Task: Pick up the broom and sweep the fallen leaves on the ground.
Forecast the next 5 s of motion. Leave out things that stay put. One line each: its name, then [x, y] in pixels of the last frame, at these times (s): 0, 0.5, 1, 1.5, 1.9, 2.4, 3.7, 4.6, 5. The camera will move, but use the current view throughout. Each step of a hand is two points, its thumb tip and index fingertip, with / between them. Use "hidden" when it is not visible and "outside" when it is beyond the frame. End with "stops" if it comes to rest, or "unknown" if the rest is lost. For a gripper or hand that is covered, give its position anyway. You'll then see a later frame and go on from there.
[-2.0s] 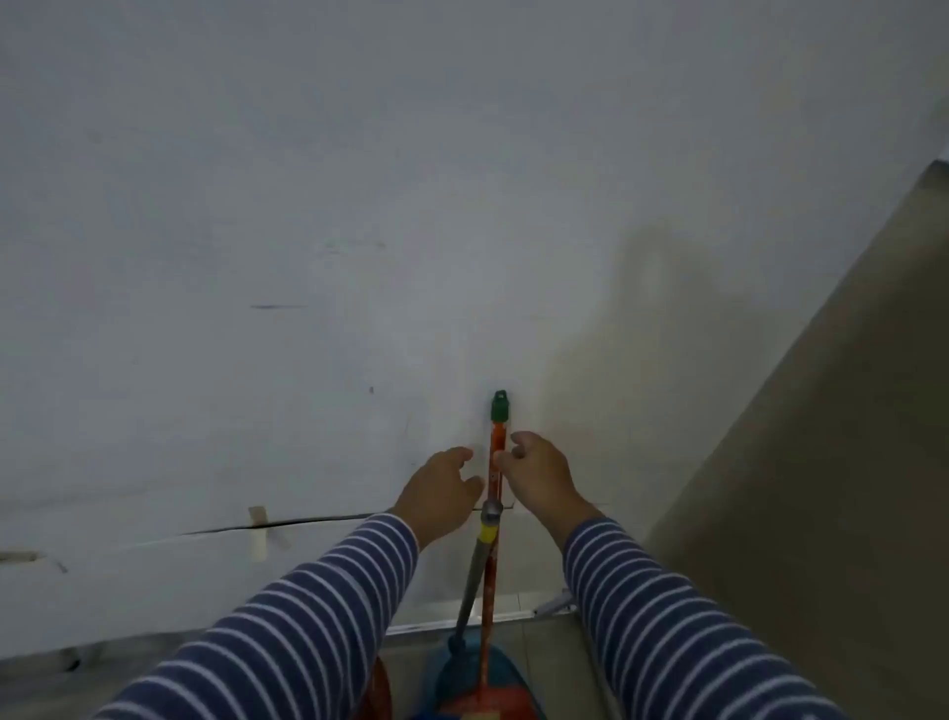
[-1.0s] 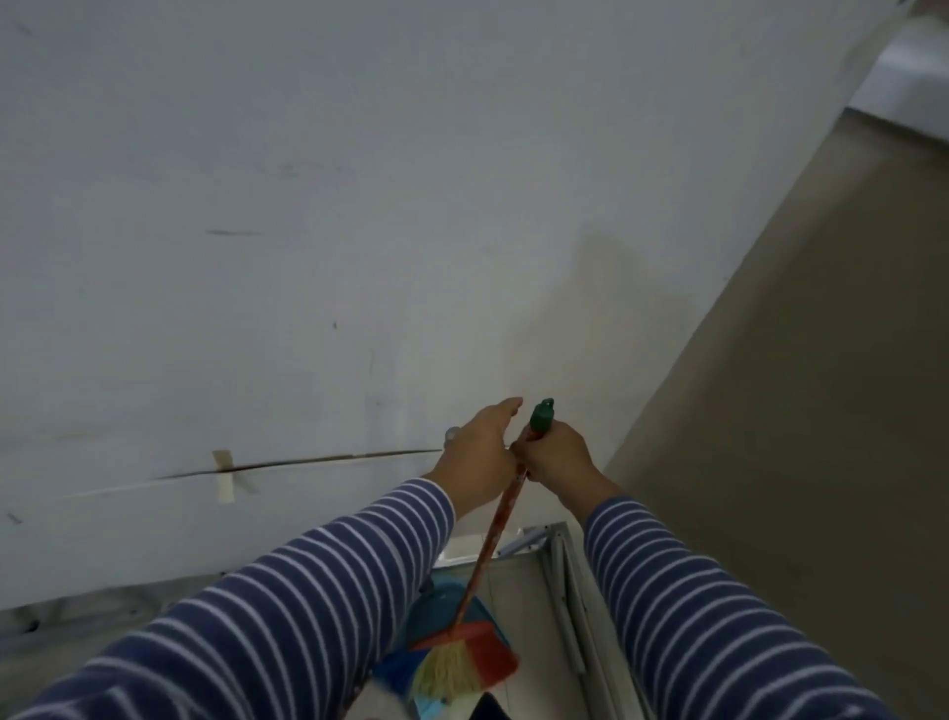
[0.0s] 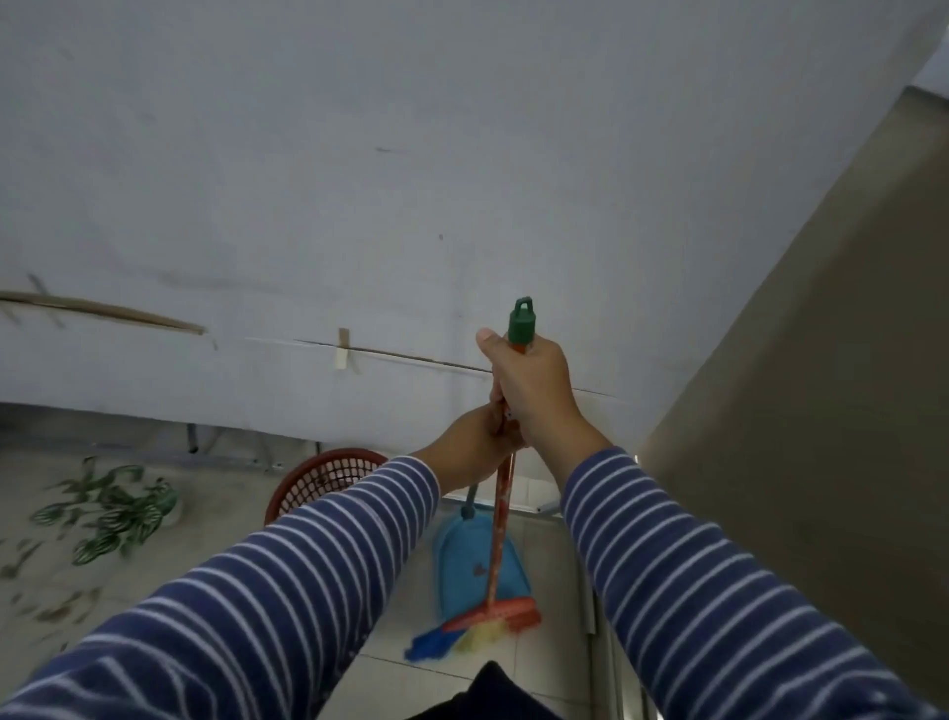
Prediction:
broom with orange handle and multicolored bristles: [503, 505] [271, 667] outside outside outside outside hidden outside outside
dry brown leaves: [45, 594] [45, 594] [45, 594] [45, 594] [45, 594] [45, 594] [45, 594] [45, 594] outside
left hand: [527, 428]/[529, 432] [310, 548]/[304, 553] outside outside outside outside unknown
right hand: [481, 329]/[492, 360] [179, 418]/[215, 464] outside unknown

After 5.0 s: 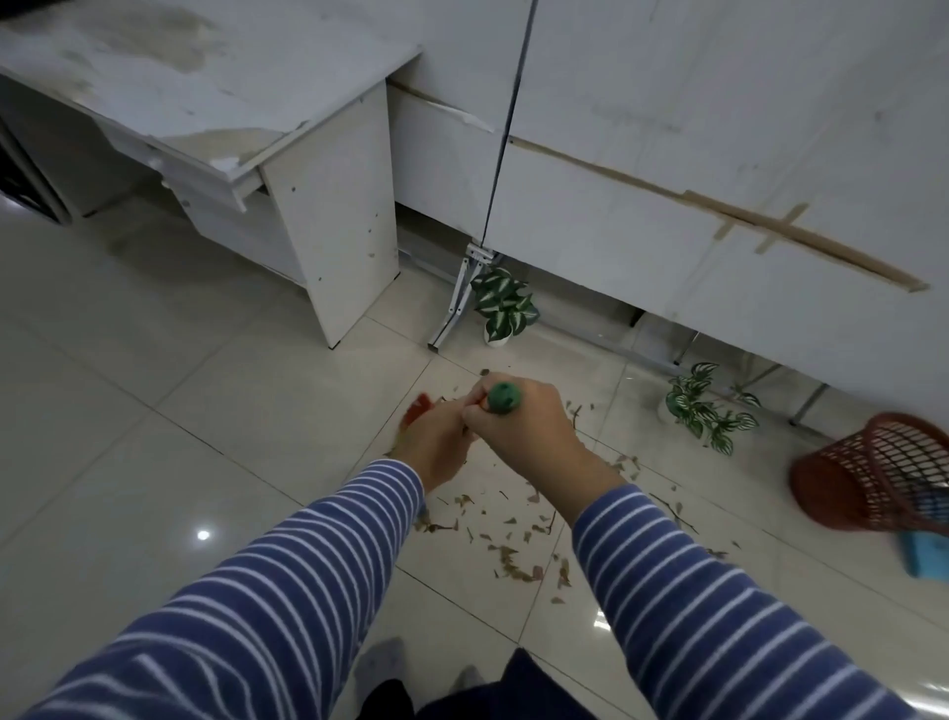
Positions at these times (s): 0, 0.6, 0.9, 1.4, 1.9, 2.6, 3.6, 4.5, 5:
broom with orange handle and multicolored bristles: [452, 423] [423, 410] [447, 464] [436, 431] [475, 494] [234, 407] [218, 362] [366, 310] [441, 318]
dry brown leaves: [534, 520] [520, 542] [527, 552] [519, 558] [547, 565] [523, 471] stops
left hand: [472, 424]/[471, 413] [443, 406]/[439, 414] [469, 463]/[477, 473] [468, 422]/[463, 427] [497, 479]/[495, 493] [278, 411]/[275, 411] [264, 370]/[260, 379] [389, 317]/[413, 313] [454, 339]/[467, 338]
right hand: [474, 407]/[465, 410] [442, 395]/[436, 399] [467, 449]/[460, 449] [460, 402]/[458, 414] [489, 475]/[486, 476] [232, 397]/[219, 399] [214, 351]/[202, 351] [374, 293]/[375, 297] [453, 304]/[451, 306]

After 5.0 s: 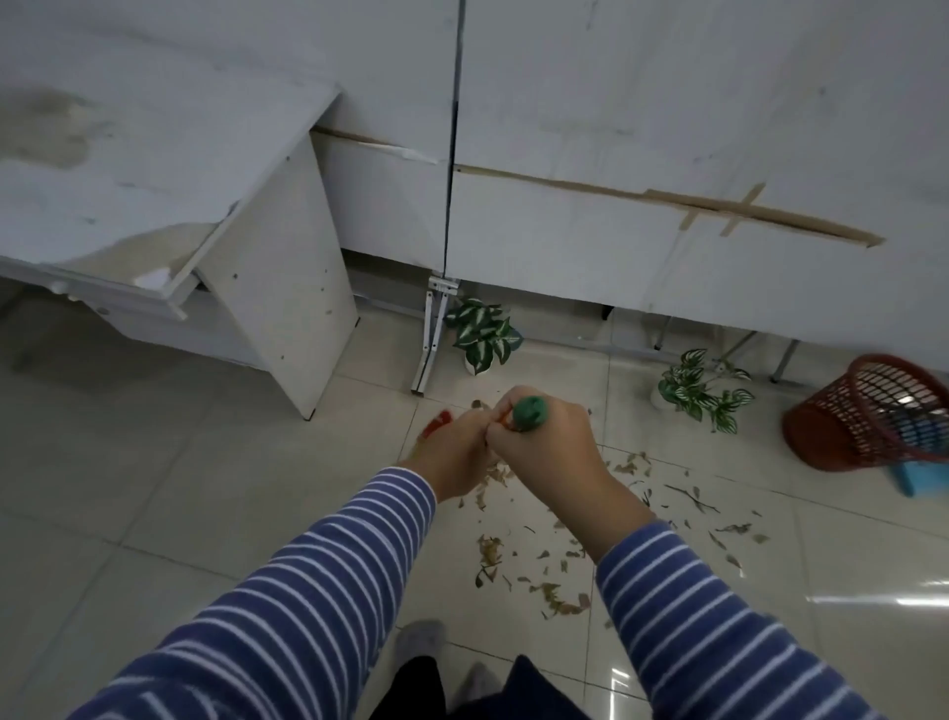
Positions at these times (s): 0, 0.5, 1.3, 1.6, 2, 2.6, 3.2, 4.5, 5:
broom with orange handle and multicolored bristles: [477, 430] [494, 398] [547, 400] [575, 414] [589, 404] [570, 494] [624, 521] outside outside
dry brown leaves: [571, 534] [571, 534] [571, 534] [599, 519] [600, 509] [607, 560] [615, 584] [615, 584] [720, 669]
left hand: [491, 442]/[504, 436] [500, 404]/[512, 397] [554, 407]/[566, 403] [584, 425]/[594, 405] [592, 404]/[601, 414] [594, 495]/[601, 501] [633, 508]/[629, 506] [665, 704]/[673, 708] outside
right hand: [497, 422]/[495, 425] [510, 393]/[509, 396] [571, 394]/[570, 395] [598, 408]/[595, 410] [614, 377]/[612, 387] [609, 477]/[602, 478] [676, 508]/[689, 522] outside outside

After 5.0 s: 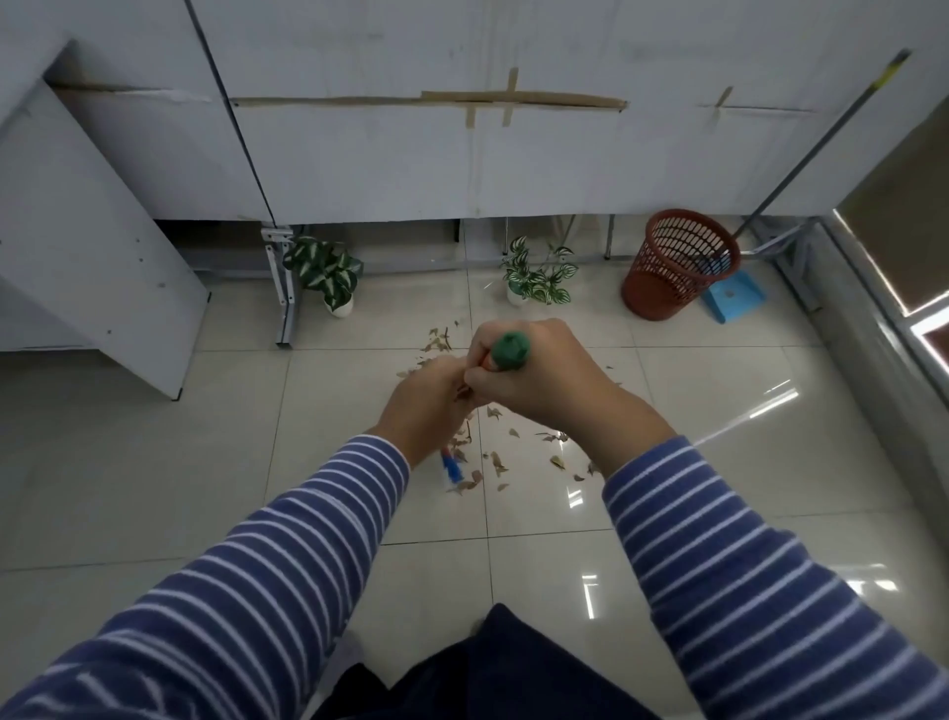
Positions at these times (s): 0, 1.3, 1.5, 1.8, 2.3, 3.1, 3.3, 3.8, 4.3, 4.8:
broom with orange handle and multicolored bristles: [464, 395] [538, 409] [551, 414] [527, 356] [398, 262] [415, 173] [419, 167] [465, 211] [480, 180] [511, 229]
dry brown leaves: [497, 430] [553, 411] [555, 409] [504, 395] [504, 395] [504, 395] [504, 395] [489, 249] [506, 237] [524, 245]
left hand: [486, 386]/[479, 389] [559, 410]/[558, 404] [567, 404]/[567, 411] [541, 347]/[538, 356] [417, 278]/[423, 272] [442, 182]/[439, 172] [435, 183]/[448, 178] [478, 223]/[479, 222] [491, 190]/[495, 194] [519, 238]/[519, 242]
right hand: [468, 371]/[467, 371] [569, 388]/[568, 385] [572, 393]/[565, 394] [535, 325]/[535, 328] [413, 243]/[410, 239] [425, 126]/[431, 121] [426, 143]/[423, 141] [470, 185]/[473, 189] [490, 154]/[494, 159] [520, 199]/[519, 199]

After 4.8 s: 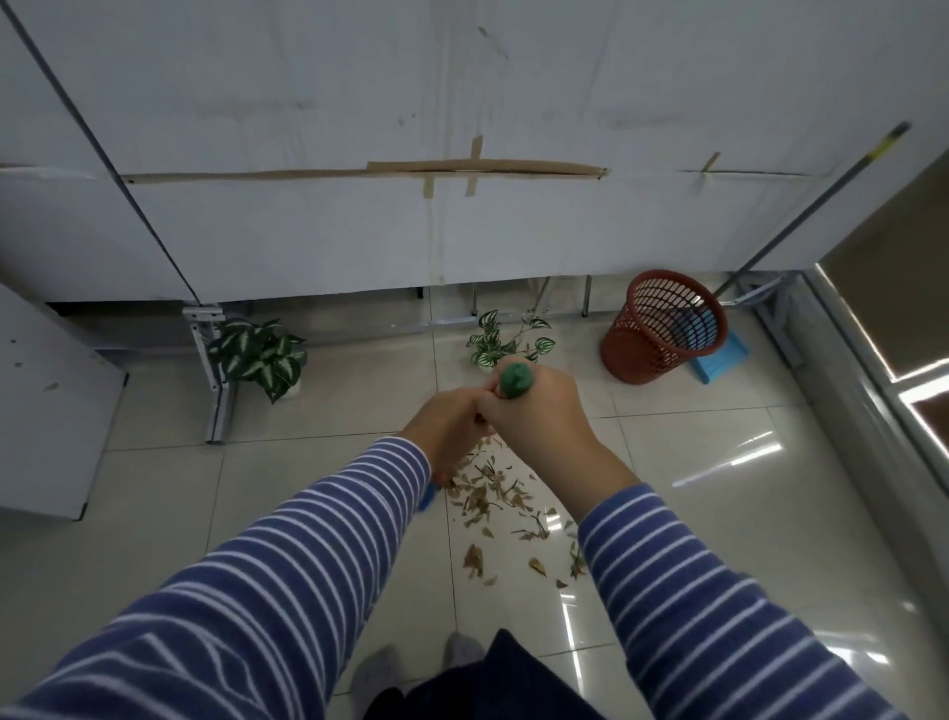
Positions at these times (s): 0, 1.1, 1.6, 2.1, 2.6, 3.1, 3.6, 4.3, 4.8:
broom with orange handle and multicolored bristles: [474, 420] [540, 512] [679, 553] [652, 620] [673, 597] [665, 595] [698, 584] [947, 635] [769, 586]
dry brown leaves: [492, 493] [591, 589] outside outside [727, 695] [659, 621] [693, 639] [544, 502] [544, 502]
left hand: [486, 418]/[486, 422] [554, 504]/[559, 508] [676, 525]/[671, 508] [659, 601]/[657, 578] [673, 577]/[679, 574] [669, 576]/[669, 562] [695, 562]/[696, 564] [909, 587]/[926, 595] [763, 563]/[748, 561]
right hand: [486, 395]/[484, 396] [561, 494]/[562, 499] [733, 537]/[755, 553] [717, 611]/[719, 612] [729, 602]/[729, 601] [726, 589]/[735, 590] [750, 585]/[761, 585] outside [808, 542]/[825, 550]

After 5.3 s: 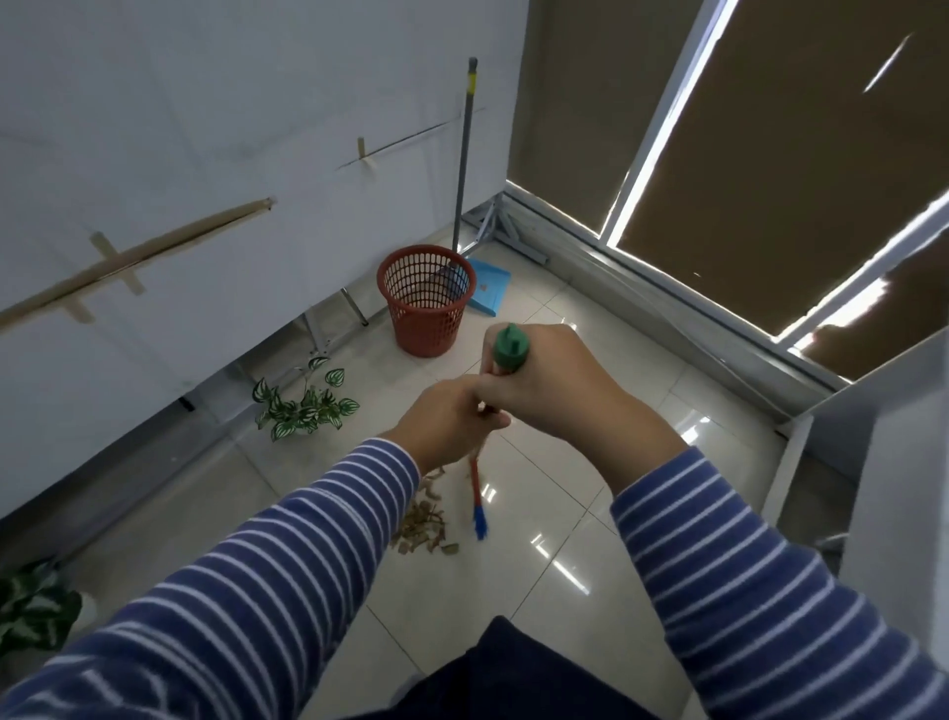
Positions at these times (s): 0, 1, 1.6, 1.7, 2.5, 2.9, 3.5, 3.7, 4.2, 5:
broom with orange handle and multicolored bristles: [483, 416] [517, 347] [514, 317] [514, 306] [475, 332] [438, 359] [369, 409] [316, 467] [336, 524] [433, 506]
left hand: [506, 411]/[500, 414] [522, 343]/[516, 352] [521, 330]/[526, 319] [521, 314]/[522, 304] [479, 342]/[478, 333] [438, 368]/[427, 372] [374, 399]/[369, 396] [330, 450]/[329, 447] [358, 511]/[373, 502] [452, 471]/[450, 447]
right hand: [474, 379]/[487, 378] [516, 321]/[519, 315] [523, 290]/[525, 280] [518, 272]/[520, 262] [488, 302]/[482, 295] [457, 346]/[446, 346] [353, 381]/[345, 377] [303, 436]/[292, 429] [354, 508]/[359, 502] [440, 433]/[438, 421]

